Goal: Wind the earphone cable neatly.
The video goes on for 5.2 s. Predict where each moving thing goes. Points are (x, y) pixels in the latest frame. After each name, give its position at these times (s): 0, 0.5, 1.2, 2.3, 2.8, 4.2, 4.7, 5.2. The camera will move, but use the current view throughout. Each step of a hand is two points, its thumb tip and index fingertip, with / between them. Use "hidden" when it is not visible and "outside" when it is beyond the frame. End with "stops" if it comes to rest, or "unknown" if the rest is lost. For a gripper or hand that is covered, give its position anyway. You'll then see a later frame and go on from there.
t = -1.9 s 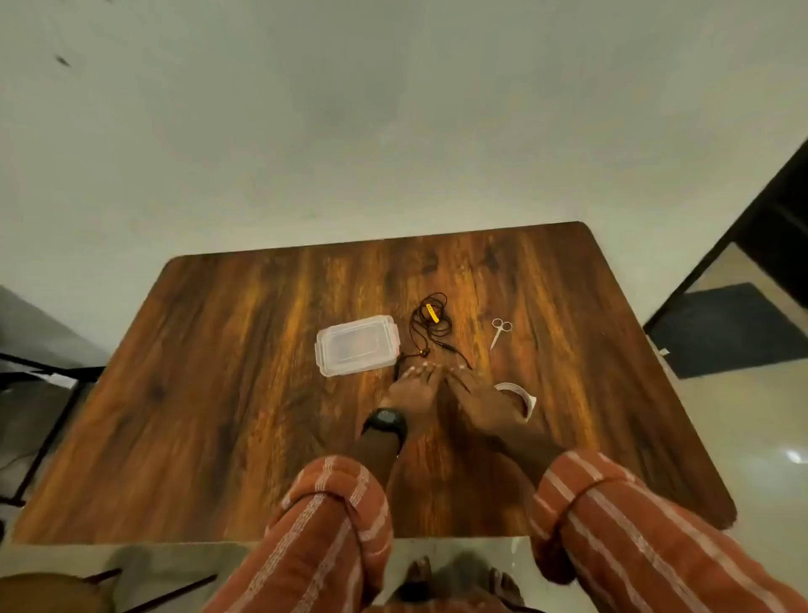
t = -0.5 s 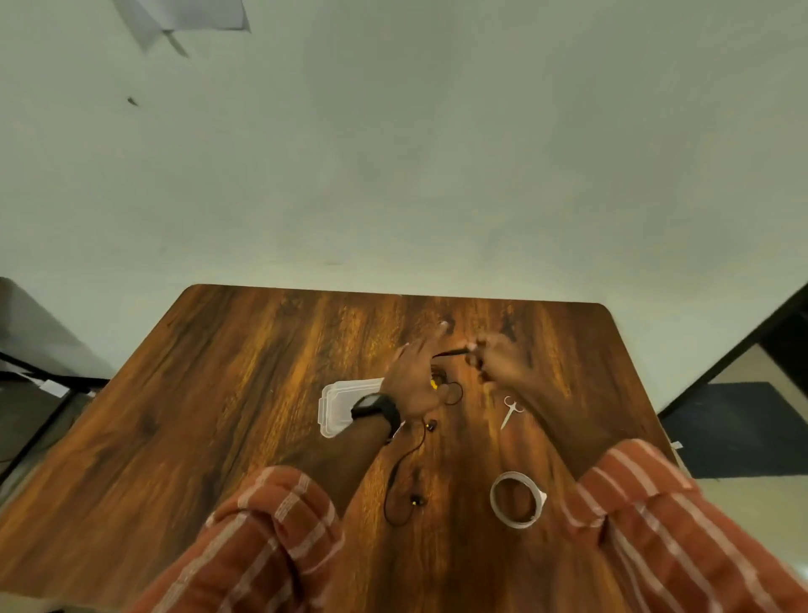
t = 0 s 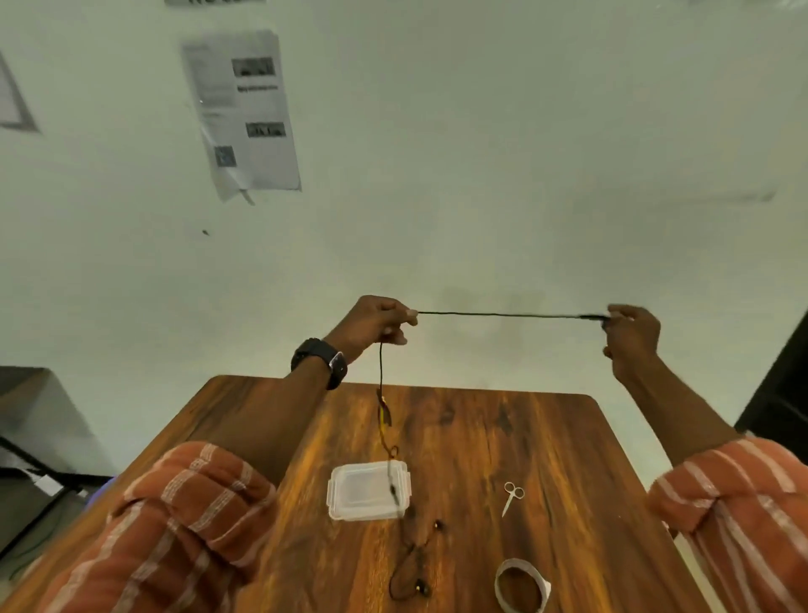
black earphone cable with yellow tie: (394, 324) (392, 341) (337, 280) (413, 251) (458, 164) (489, 326) (482, 289) (410, 270)
left hand: (413, 309)/(417, 319) (438, 292)/(422, 302) (279, 284)/(282, 285) (408, 227)/(398, 243) (343, 212)/(339, 241) (359, 296)/(377, 297) (385, 265)/(401, 265) (364, 153)/(375, 132)
right hand: (607, 323)/(603, 315) (453, 279)/(460, 307) (583, 281)/(584, 286) (421, 253)/(425, 247) (495, 133)/(499, 158) (464, 265)/(457, 283) (478, 281)/(464, 305) (432, 340)/(414, 355)

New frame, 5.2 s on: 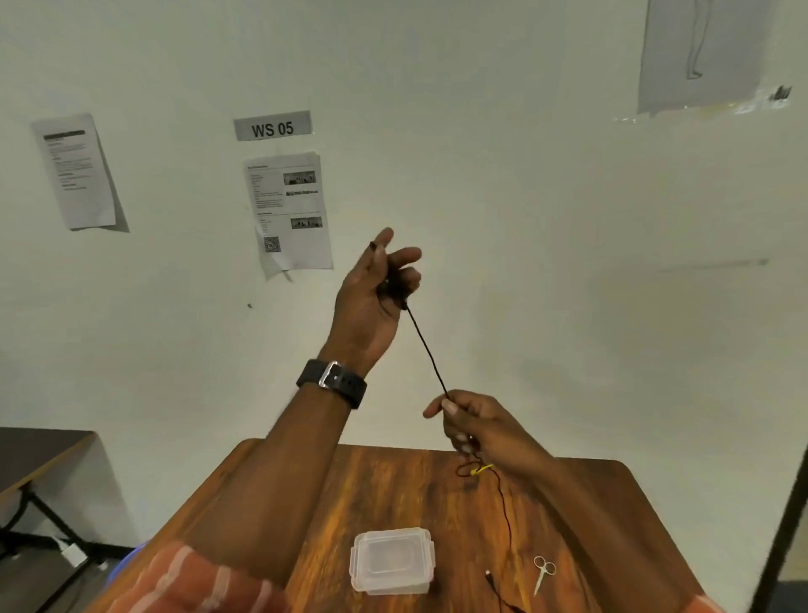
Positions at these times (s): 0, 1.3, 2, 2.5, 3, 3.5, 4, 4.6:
black earphone cable with yellow tie: (423, 341) (461, 376) (443, 384) (389, 305) (464, 392) (443, 408) (445, 420) (445, 557)
left hand: (386, 255)/(395, 238) (454, 355)/(497, 366) (443, 363)/(474, 375) (404, 310)/(409, 300) (438, 353)/(485, 357) (446, 395)/(456, 410) (422, 394)/(435, 414) (429, 554)/(435, 558)
right hand: (443, 400)/(428, 414) (482, 307)/(480, 329) (494, 315)/(485, 336) (458, 441)/(449, 454) (467, 385)/(462, 405) (455, 419)/(447, 422) (461, 393)/(461, 431) (457, 565)/(453, 568)

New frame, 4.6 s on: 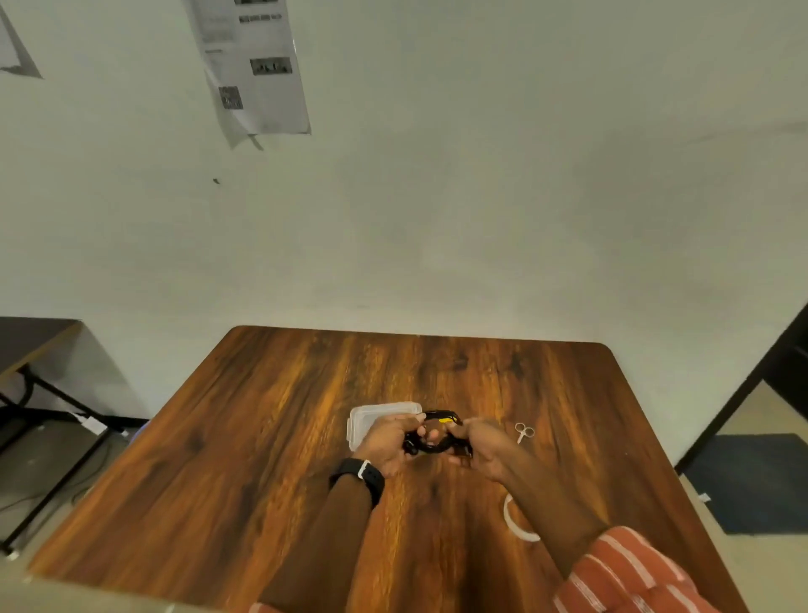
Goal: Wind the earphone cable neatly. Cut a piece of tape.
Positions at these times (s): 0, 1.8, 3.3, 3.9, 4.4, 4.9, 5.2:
black earphone cable with yellow tie: (438, 430) (432, 500) stops
white tape roll: (520, 518) (507, 516) (449, 420) (448, 395) (450, 410) (438, 416) (428, 404)
small silver scissors: (523, 432) (523, 432) (523, 432) (523, 446) (536, 465) (500, 432) (491, 404)
left hand: (423, 428)/(429, 431) (408, 462)/(410, 459) (436, 386)/(437, 387) (423, 366)/(430, 367) (425, 373)/(429, 377) (423, 361)/(428, 365) (416, 351)/(420, 352)
right hand: (449, 437)/(446, 439) (516, 503)/(524, 512) (507, 458)/(499, 448) (529, 437)/(524, 430) (540, 467)/(539, 452) (494, 438)/(488, 427) (493, 406)/(466, 398)

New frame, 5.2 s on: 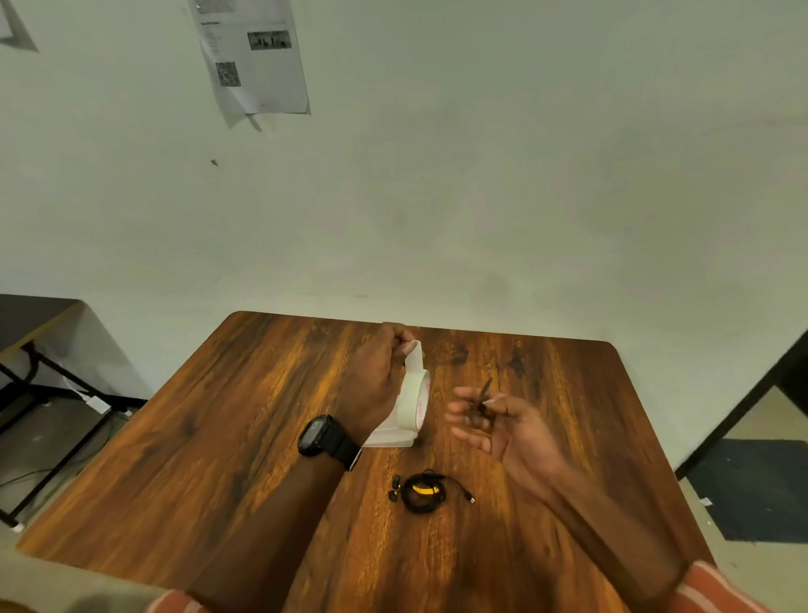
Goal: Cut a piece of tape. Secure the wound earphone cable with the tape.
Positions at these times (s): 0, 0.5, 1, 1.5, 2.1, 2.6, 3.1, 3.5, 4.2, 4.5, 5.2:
white tape roll: (414, 399) (409, 391) (417, 390) (416, 389) (428, 379) (514, 513) (534, 512) stops
small silver scissors: (484, 401) (456, 373) (447, 359) (436, 353) (437, 382) (505, 486) (524, 465) (508, 457) (518, 451) stops
cut piece of white tape: hidden hidden hidden (416, 336) (402, 327) (386, 409) (409, 437) (428, 423) (453, 425) (486, 481) (494, 544)
left hand: (406, 342)/(410, 344) (402, 330)/(401, 321) (412, 327)/(411, 322) (405, 324)/(409, 319) (398, 322)/(401, 322) (375, 406)/(374, 401) (402, 432)/(403, 431) (424, 419)/(426, 418) (446, 423)/(453, 428) (438, 471)/(433, 478) (409, 530)/(410, 517)
right hand: (486, 403)/(458, 393) (455, 404)/(474, 398) (449, 383)/(458, 367) (443, 378)/(448, 363) (423, 399)/(426, 388) (511, 510)/(513, 510) (521, 475)/(528, 481) (515, 459)/(520, 457) (456, 434)/(456, 430) (480, 485)/(478, 487) (489, 549)/(488, 553)

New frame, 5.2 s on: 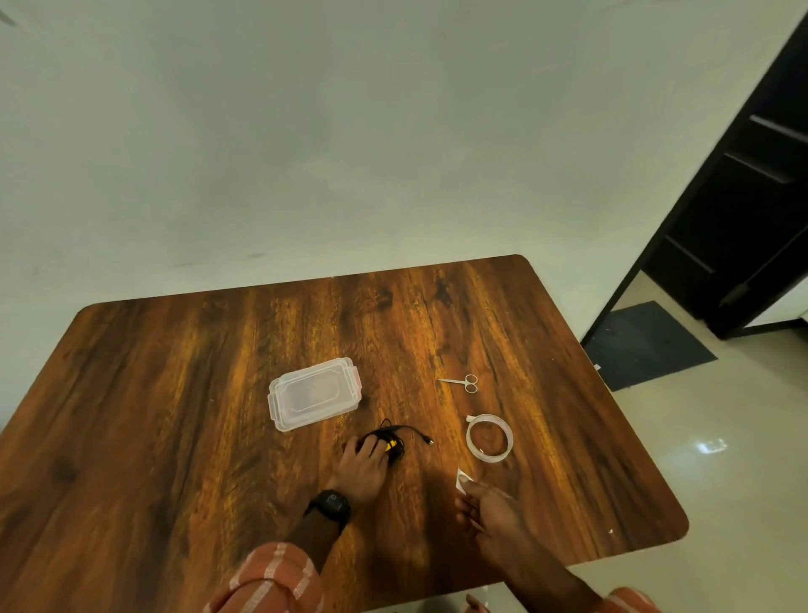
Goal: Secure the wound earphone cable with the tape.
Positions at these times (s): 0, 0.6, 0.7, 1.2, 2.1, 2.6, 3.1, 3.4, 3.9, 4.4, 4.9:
black earphone cable with yellow tie: (386, 444) (406, 435) (408, 437) (413, 422) (419, 424) (405, 422) (397, 420) (399, 414) (397, 414) (407, 385) (378, 320)
cut piece of white tape: (463, 482) (409, 459) (408, 452) (417, 426) (418, 418) (409, 422) (401, 407) (399, 405) (393, 401) (404, 372) (385, 309)
clear plastic box lid: (314, 392) (314, 392) (314, 392) (314, 392) (314, 392) (314, 392) (314, 392) (314, 392) (314, 392) (324, 387) (354, 409)
clear plastic box: (316, 399) (316, 399) (316, 399) (316, 399) (316, 399) (316, 399) (316, 399) (316, 399) (316, 399) (334, 394) (361, 419)
left hand: (375, 493)/(373, 480) (393, 451)/(400, 443) (394, 447)/(400, 434) (401, 444)/(405, 412) (407, 433)/(418, 418) (404, 439)/(404, 405) (389, 413)/(397, 411) (391, 407)/(399, 404) (389, 400)/(391, 400) (343, 403)/(320, 359) (350, 451)/(346, 386)
right hand: (460, 488)/(459, 491) (407, 463)/(414, 463) (404, 454)/(408, 453) (410, 428)/(404, 426) (410, 427)/(403, 420) (401, 426)/(399, 418) (395, 420)/(408, 409) (392, 415)/(404, 402) (395, 409)/(398, 399) (404, 374)/(407, 365) (391, 312)/(385, 304)

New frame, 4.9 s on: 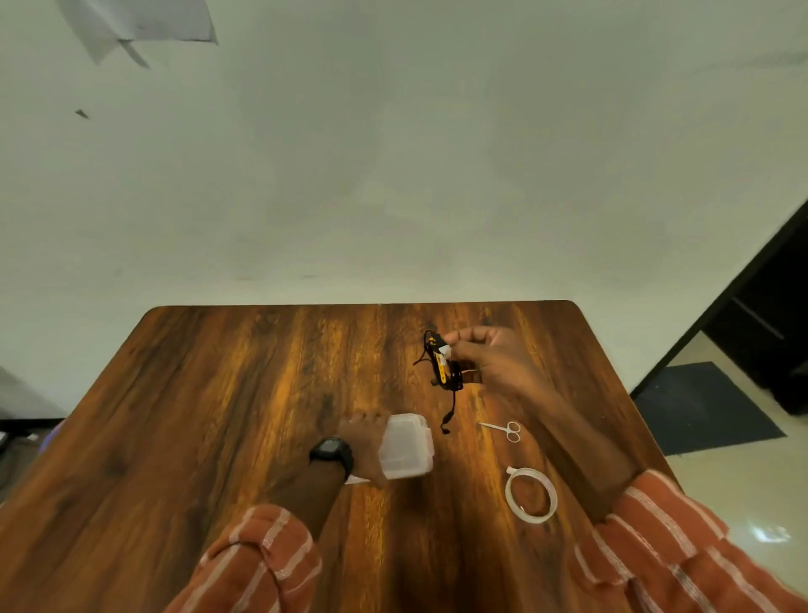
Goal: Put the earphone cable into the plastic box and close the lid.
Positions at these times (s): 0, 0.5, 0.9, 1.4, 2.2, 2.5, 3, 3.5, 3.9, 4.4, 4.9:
black earphone cable with yellow tie: (442, 364) (403, 415) (399, 415) (383, 456) (359, 457) (361, 455) (382, 466) (389, 466) (392, 467) stops
cut piece of white tape: (446, 351) (408, 398) (409, 394) (381, 436) (358, 472) (359, 464) (388, 461) (414, 458) stops
clear plastic box lid: (394, 444) (275, 491) (204, 567) (228, 571) (271, 534) (278, 512) (307, 484) (342, 413) (336, 415) (364, 424) (399, 417)
left hand: (386, 488)/(387, 418) (292, 527)/(240, 464) outside/(160, 552) outside/(178, 553) (291, 595)/(229, 527) (298, 564)/(232, 489) (326, 528)/(269, 454) (353, 418)/(355, 421) (336, 411)/(349, 409) (362, 429)/(362, 411) (385, 396)/(376, 377)
right hand: (450, 354)/(444, 345) (412, 407)/(407, 396) (413, 397)/(411, 383) (387, 442)/(388, 429) (364, 484)/(365, 455) (358, 475)/(364, 448) (407, 454)/(399, 442) (408, 421)/(397, 402) (411, 456)/(394, 440) (417, 447)/(404, 439) (438, 401)/(433, 389)

